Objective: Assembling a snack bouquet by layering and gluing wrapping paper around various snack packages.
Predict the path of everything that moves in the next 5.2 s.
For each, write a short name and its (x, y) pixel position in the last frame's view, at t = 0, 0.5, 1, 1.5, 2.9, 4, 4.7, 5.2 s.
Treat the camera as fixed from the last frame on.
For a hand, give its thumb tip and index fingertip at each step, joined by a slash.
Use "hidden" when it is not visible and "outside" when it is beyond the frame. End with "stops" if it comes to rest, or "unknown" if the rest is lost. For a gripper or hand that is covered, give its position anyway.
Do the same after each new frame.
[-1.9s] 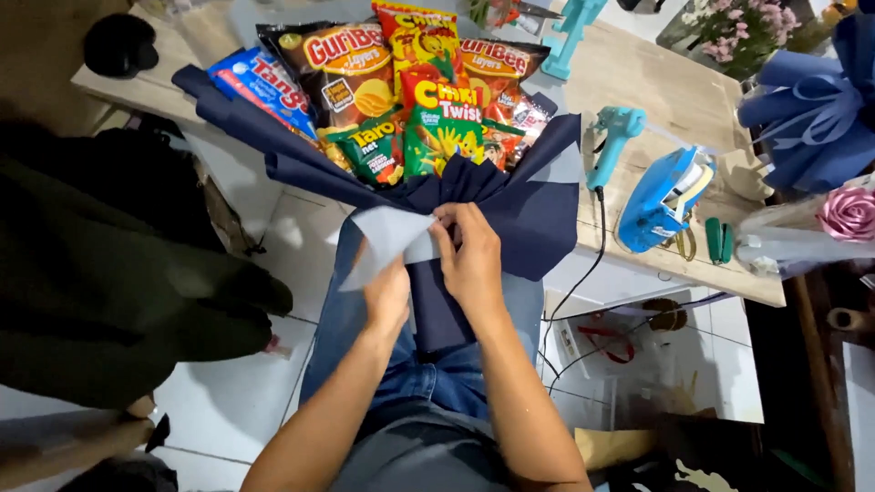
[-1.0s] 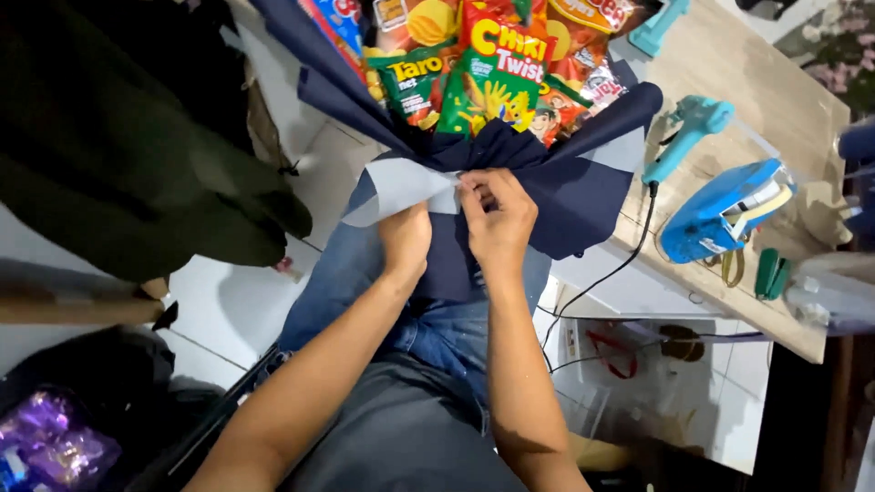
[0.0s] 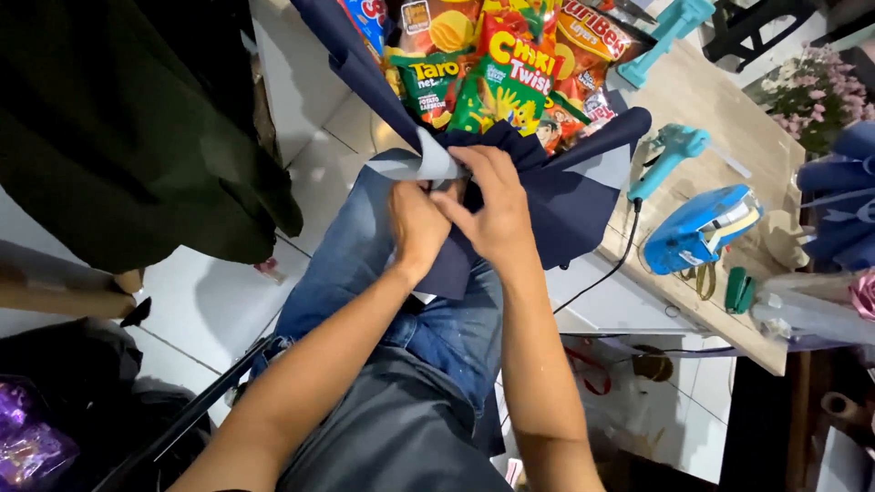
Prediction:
snack bouquet in navy wrapping: (485, 102) (476, 69) (479, 71) (477, 73) (487, 99) (480, 97) (474, 84) (468, 81)
light grey wrapping paper piece: (424, 163) (424, 130) (425, 133) (426, 137) (435, 141) (434, 145) (432, 123) (431, 129)
right hand: (436, 189)/(452, 149) (437, 107)/(448, 111) (436, 112)/(442, 105) (417, 118)/(420, 82) (473, 182)/(469, 178) (464, 151)/(481, 122) (453, 68)/(454, 55) (423, 90)/(428, 98)

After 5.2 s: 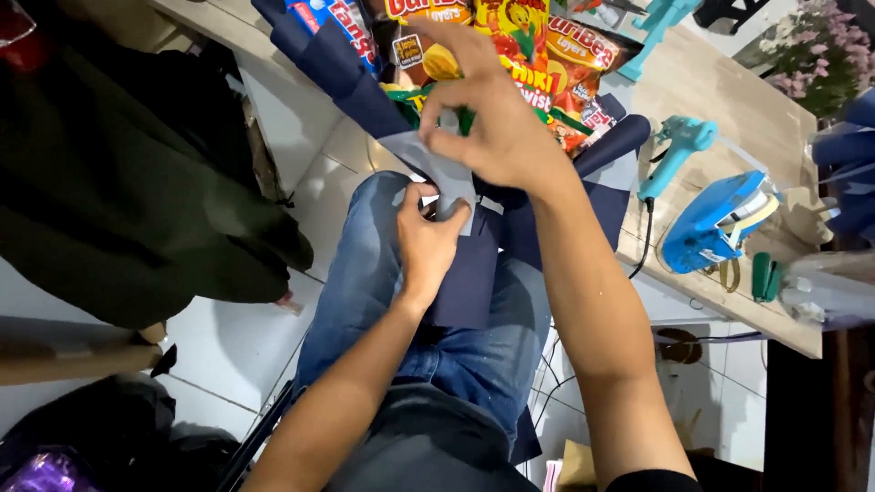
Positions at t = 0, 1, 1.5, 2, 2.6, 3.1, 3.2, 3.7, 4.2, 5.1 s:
snack bouquet in navy wrapping: (465, 109) (482, 118) (477, 134) (489, 127) (478, 121) (480, 120) (481, 124) (483, 120) (479, 125) (485, 130)
light grey wrapping paper piece: (435, 167) (441, 178) (423, 192) (437, 190) (448, 193) (450, 196) (450, 202) (441, 208) (420, 217) (418, 204)
left hand: (461, 203)/(440, 201) (461, 208)/(441, 204) (451, 215)/(429, 191) (455, 211)/(436, 203) (434, 199)/(427, 190) (440, 205)/(431, 191) (434, 206)/(424, 187) (429, 202)/(433, 194) (440, 201)/(426, 188) (459, 214)/(442, 198)
right hand: (424, 136)/(430, 144) (403, 126)/(409, 128) (610, 258)/(607, 266) (485, 215)/(490, 203) (475, 197)/(476, 202) (473, 196)/(475, 201) (474, 197)/(477, 201) (476, 199)/(477, 203) (471, 209)/(476, 213) (474, 219)/(477, 218)

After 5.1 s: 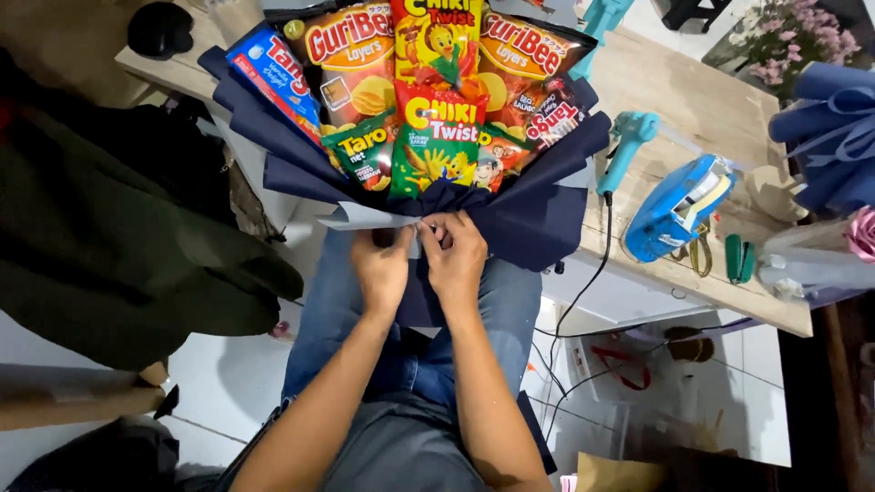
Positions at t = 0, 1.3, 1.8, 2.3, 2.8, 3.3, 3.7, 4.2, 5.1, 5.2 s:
light grey wrapping paper piece: (369, 219) (367, 197) (386, 201) (366, 192) (377, 185) (376, 187) (380, 185) stops
strip of white tape: hidden hidden hidden hidden hidden hidden (426, 229) (416, 210) stops
left hand: (411, 225)/(395, 211) (405, 216)/(382, 185) (408, 220)/(393, 195) (398, 214)/(396, 198) (409, 210)/(416, 195) (404, 209)/(395, 196) (408, 207)/(391, 190) stops
right hand: (423, 227)/(424, 225) (334, 173)/(334, 169) (394, 140)/(399, 136) (697, 241)/(696, 243) (691, 223)/(687, 241) (674, 260)/(679, 258) (437, 233)/(429, 237) (421, 210)/(425, 212) (421, 208)/(450, 224) (422, 206)/(450, 225)

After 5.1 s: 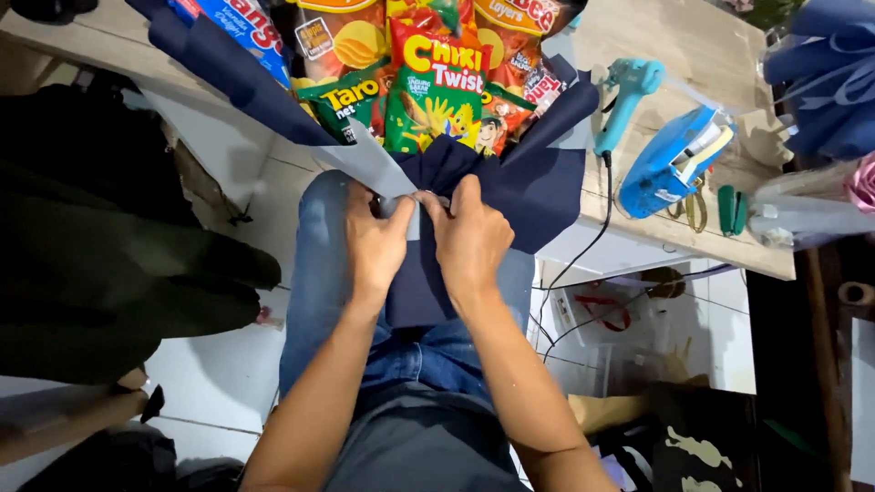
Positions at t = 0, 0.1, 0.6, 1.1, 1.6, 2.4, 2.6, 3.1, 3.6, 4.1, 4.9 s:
snack bouquet in navy wrapping: (417, 109) (418, 106) (416, 97) (382, 124) (433, 143) outside outside outside (475, 65) (431, 125) (405, 127)
light grey wrapping paper piece: (372, 167) (375, 164) (369, 168) (347, 223) (380, 285) (423, 83) (420, 89) (428, 88) (415, 187) (401, 182) (405, 193)
strip of white tape: (416, 197) (417, 194) (429, 195) hidden hidden hidden hidden hidden (489, 199) (458, 207) hidden
strip of white tape: hidden hidden hidden hidden hidden hidden hidden (693, 202) (607, 204) (513, 207) (406, 231)
left hand: (412, 186)/(382, 178) (409, 189)/(383, 179) (404, 193)/(382, 176) (392, 219)/(376, 205) (420, 225)/(405, 209) (370, 186)/(350, 162) (357, 189)/(337, 165) (455, 122)/(439, 88) (466, 193)/(448, 156) (403, 225)/(401, 211) (402, 232)/(398, 215)
right hand: (421, 194)/(458, 212) (422, 192)/(457, 213) (553, 206)/(564, 235) (693, 184)/(681, 187) (698, 175)/(702, 173) (698, 190)/(693, 187) (682, 199)/(680, 205) (682, 218)/(679, 224) (490, 234)/(558, 194) (475, 226)/(512, 211) (411, 241)/(400, 242)

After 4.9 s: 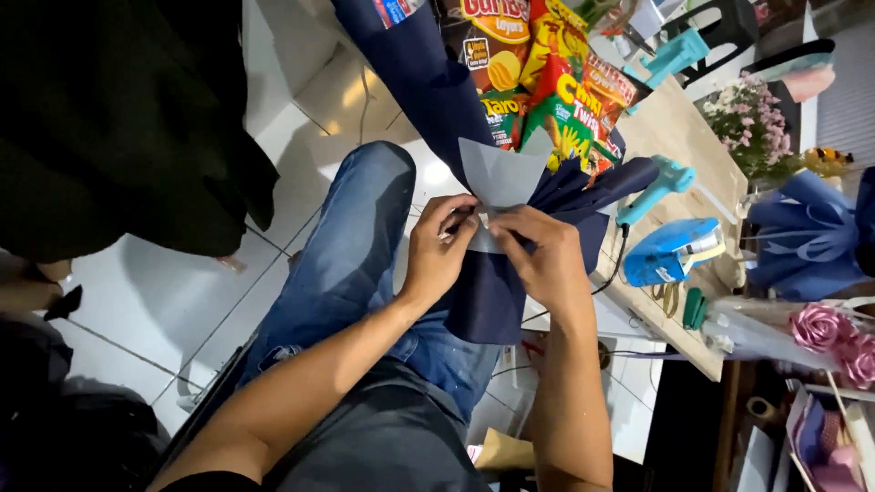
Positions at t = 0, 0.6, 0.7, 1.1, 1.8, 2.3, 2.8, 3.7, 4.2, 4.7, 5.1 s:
strip of white tape: (484, 217) (480, 219) (480, 220) (464, 213) (470, 212) (468, 206) hidden hidden hidden hidden hidden
left hand: (472, 217)/(473, 201) (468, 215)/(472, 214) (466, 215)/(469, 215) (462, 210)/(466, 209) (466, 218)/(458, 211) (469, 215)/(464, 211) (479, 206)/(472, 204) (472, 197)/(469, 197) (476, 192)/(467, 194) (466, 185)/(464, 184) (483, 203)/(466, 190)
right hand: (494, 227)/(486, 223) (487, 231)/(499, 218) (486, 228)/(498, 220) (495, 218)/(498, 213) (488, 211)/(494, 208) (488, 208)/(492, 207) (534, 241)/(546, 245) (511, 245)/(537, 237) (515, 242)/(537, 235) (510, 239)/(530, 234) (507, 247)/(532, 237)

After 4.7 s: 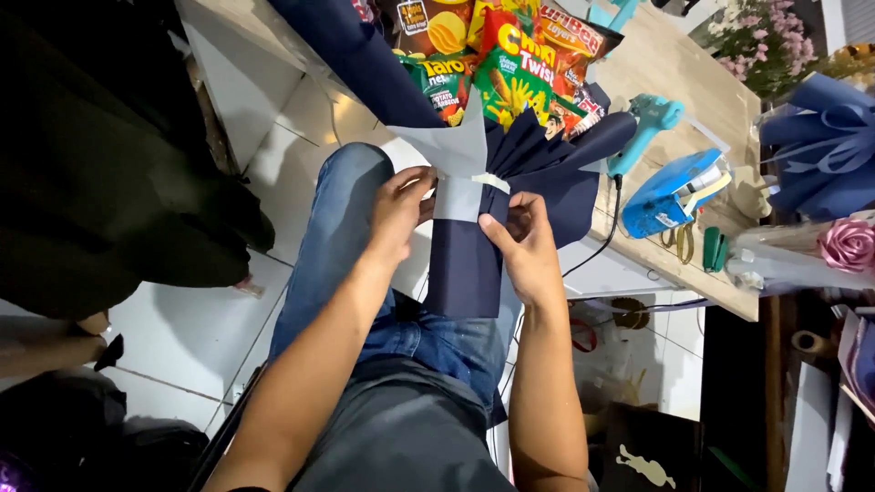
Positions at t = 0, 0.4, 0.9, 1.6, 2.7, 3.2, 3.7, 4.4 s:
light grey wrapping paper piece: (455, 157) (447, 166) (446, 145) (456, 142) (465, 143) (455, 193) (460, 206) (458, 205)
teal hot glue gun: (647, 127) (647, 127) (647, 127) (647, 127) (647, 127) (647, 127) (647, 120) (632, 144)
strip of white tape: (491, 182) (484, 185) (491, 178) (499, 169) (506, 171) stops
left hand: (435, 171)/(435, 170) (448, 186)/(431, 177) (459, 182)/(440, 174) (481, 174)/(450, 164) (414, 136)/(390, 131) (425, 187)/(452, 171) (470, 231)/(478, 223) (473, 235)/(498, 267)
right hand: (486, 217)/(507, 208) (481, 226)/(508, 211) (444, 108)/(453, 109) (516, 174)/(526, 183) (516, 182)/(538, 192) (483, 201)/(473, 179) (639, 137)/(670, 137) (599, 179)/(586, 157)

